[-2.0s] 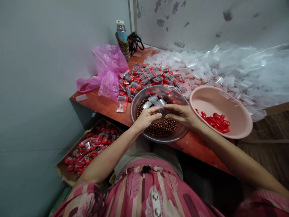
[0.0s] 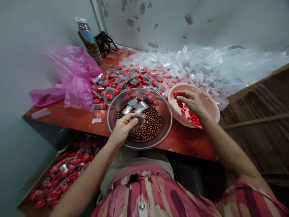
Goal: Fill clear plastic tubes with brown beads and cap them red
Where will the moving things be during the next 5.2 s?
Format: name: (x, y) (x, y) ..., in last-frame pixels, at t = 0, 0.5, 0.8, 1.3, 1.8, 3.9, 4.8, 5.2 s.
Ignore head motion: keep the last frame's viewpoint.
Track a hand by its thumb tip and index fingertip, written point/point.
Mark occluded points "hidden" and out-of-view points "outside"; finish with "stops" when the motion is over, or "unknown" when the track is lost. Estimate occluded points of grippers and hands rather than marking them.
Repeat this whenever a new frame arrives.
clear plastic tube: (139, 119) (134, 116) (136, 118) (135, 118) (135, 119) hidden hidden hidden
red plastic cap: (177, 97) (141, 114) (148, 109) (139, 117) (139, 117) hidden hidden hidden
left hand: (139, 119)/(141, 116) (132, 116)/(134, 113) (137, 120)/(140, 116) (137, 121)/(140, 116) (136, 122)/(140, 117) (131, 116)/(131, 109) (125, 116)/(126, 111) (123, 118)/(126, 112)
right hand: (174, 98)/(172, 96) (139, 120)/(139, 113) (144, 117)/(143, 107) (144, 120)/(135, 115) (141, 121)/(137, 116) (143, 66)/(136, 73) unknown

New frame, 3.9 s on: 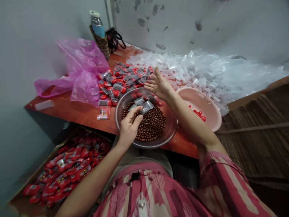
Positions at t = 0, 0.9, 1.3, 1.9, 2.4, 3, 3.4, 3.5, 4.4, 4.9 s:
left hand: (143, 115)/(142, 108) (137, 114)/(138, 109) (136, 116)/(139, 110) (132, 115)/(133, 106) (147, 119)/(148, 112) (149, 122)/(151, 116) (149, 122)/(152, 117) (149, 121)/(149, 116) (152, 119)/(150, 115) (152, 119)/(151, 115)

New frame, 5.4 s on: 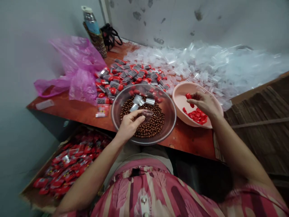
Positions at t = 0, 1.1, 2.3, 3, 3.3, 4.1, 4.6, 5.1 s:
clear plastic tube: (147, 114) (139, 114) (136, 108) (141, 113) (139, 113) hidden hidden hidden
red plastic cap: (189, 96) (142, 111) (140, 105) (145, 110) (143, 111) hidden hidden hidden
left hand: (147, 116)/(148, 112) (140, 117)/(143, 110) (139, 111)/(139, 106) (141, 115)/(143, 109) (139, 114)/(143, 109) (138, 111)/(137, 104) (135, 109)/(134, 103) (134, 110)/(135, 104)
right hand: (187, 100)/(187, 99) (145, 116)/(140, 107) (137, 119)/(138, 101) (146, 107)/(140, 112) (141, 109)/(139, 112) (168, 77)/(165, 77) (161, 100)/(160, 100) (148, 105)/(150, 104)

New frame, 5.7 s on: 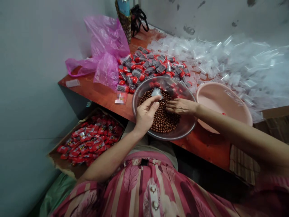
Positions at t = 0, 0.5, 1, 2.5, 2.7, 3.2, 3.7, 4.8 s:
clear plastic tube: hidden hidden hidden (159, 102) (161, 105) (162, 106) (155, 113) (149, 107)
left hand: (159, 103)/(161, 97) (158, 102)/(160, 97) (154, 101)/(157, 96) (166, 109)/(163, 99) (168, 111)/(166, 102) (164, 112)/(167, 103) (165, 112)/(165, 107) (166, 109)/(162, 104)

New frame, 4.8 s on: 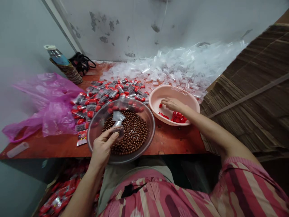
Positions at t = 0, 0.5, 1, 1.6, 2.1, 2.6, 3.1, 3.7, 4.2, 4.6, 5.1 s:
clear plastic tube: (118, 131) (121, 132) (119, 133) (119, 135) (113, 127) (117, 130) (86, 130) (109, 126) (95, 127) (93, 126) (105, 127)
red plastic cap: (161, 105) (159, 100) (110, 142) (108, 148) (108, 137) (75, 149) (75, 149) hidden hidden hidden (86, 133)
left hand: (119, 132)/(119, 127) (121, 133)/(123, 127) (124, 137)/(129, 131) (123, 136)/(128, 133) (118, 128)/(121, 120) (121, 134)/(124, 126) (86, 131)/(87, 123) (96, 130)/(99, 123) (92, 126)/(95, 121) (90, 126)/(93, 121) (108, 128)/(110, 122)
right hand: (167, 106)/(162, 105) (160, 103)/(161, 101) (125, 132)/(120, 127) (125, 135)/(123, 131) (130, 132)/(130, 120) (120, 126)/(118, 125) (122, 123)/(119, 124) (112, 118)/(113, 119) (121, 123)/(118, 124) (111, 130)/(111, 132) (111, 125)/(105, 122)

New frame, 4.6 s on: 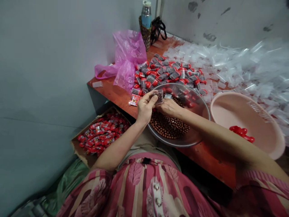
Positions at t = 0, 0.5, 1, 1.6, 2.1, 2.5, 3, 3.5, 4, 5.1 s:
clear plastic tube: (158, 96) (166, 104) (164, 107) (165, 103) (166, 106) hidden hidden hidden hidden hidden
red plastic cap: hidden (172, 102) (166, 106) (171, 102) (171, 104) hidden hidden hidden hidden hidden
clear plastic tube: hidden (167, 112) (167, 112) (167, 112) (167, 112) (167, 112) (167, 112) hidden hidden (173, 107)
left hand: (159, 96)/(157, 92) (167, 106)/(171, 101) (166, 109)/(171, 106) (168, 107)/(171, 101) (167, 107)/(171, 103) (164, 102)/(163, 94) (167, 104)/(166, 98) (165, 103)/(165, 98) (166, 103)/(167, 99) (177, 112)/(176, 105)
right hand: (157, 107)/(156, 109) (175, 105)/(170, 100) (170, 110)/(166, 106) (187, 100)/(177, 98) (170, 104)/(168, 105) (178, 54)/(171, 61) (225, 105)/(223, 108) (168, 110)/(165, 110) (170, 112)/(167, 113) (181, 112)/(181, 108)

